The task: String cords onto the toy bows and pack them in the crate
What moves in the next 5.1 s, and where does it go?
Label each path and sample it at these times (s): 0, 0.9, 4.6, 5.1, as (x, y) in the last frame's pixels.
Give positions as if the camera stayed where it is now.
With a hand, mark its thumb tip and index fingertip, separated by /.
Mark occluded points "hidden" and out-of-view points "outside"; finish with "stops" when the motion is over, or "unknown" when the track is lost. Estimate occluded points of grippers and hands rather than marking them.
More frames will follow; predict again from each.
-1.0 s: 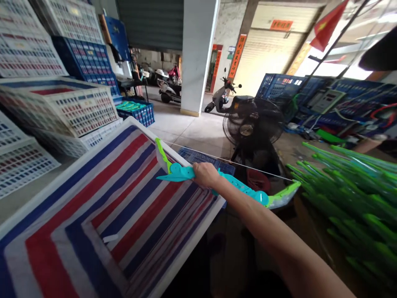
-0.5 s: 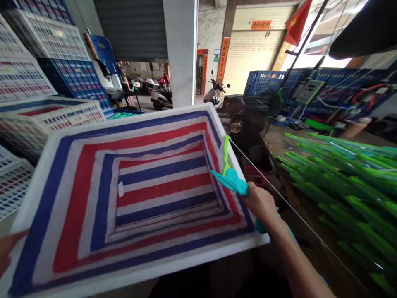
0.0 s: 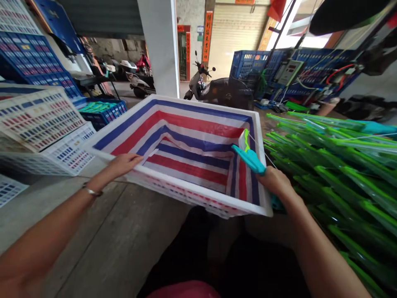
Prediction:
teal and green toy bow: (268, 176) (268, 164) (185, 158) (182, 155)
white crate with striped liner: hidden (188, 163) (190, 154) (190, 154)
right hand: (258, 175)/(265, 175) (257, 160)/(266, 159) (180, 158)/(179, 159) (177, 154)/(177, 152)

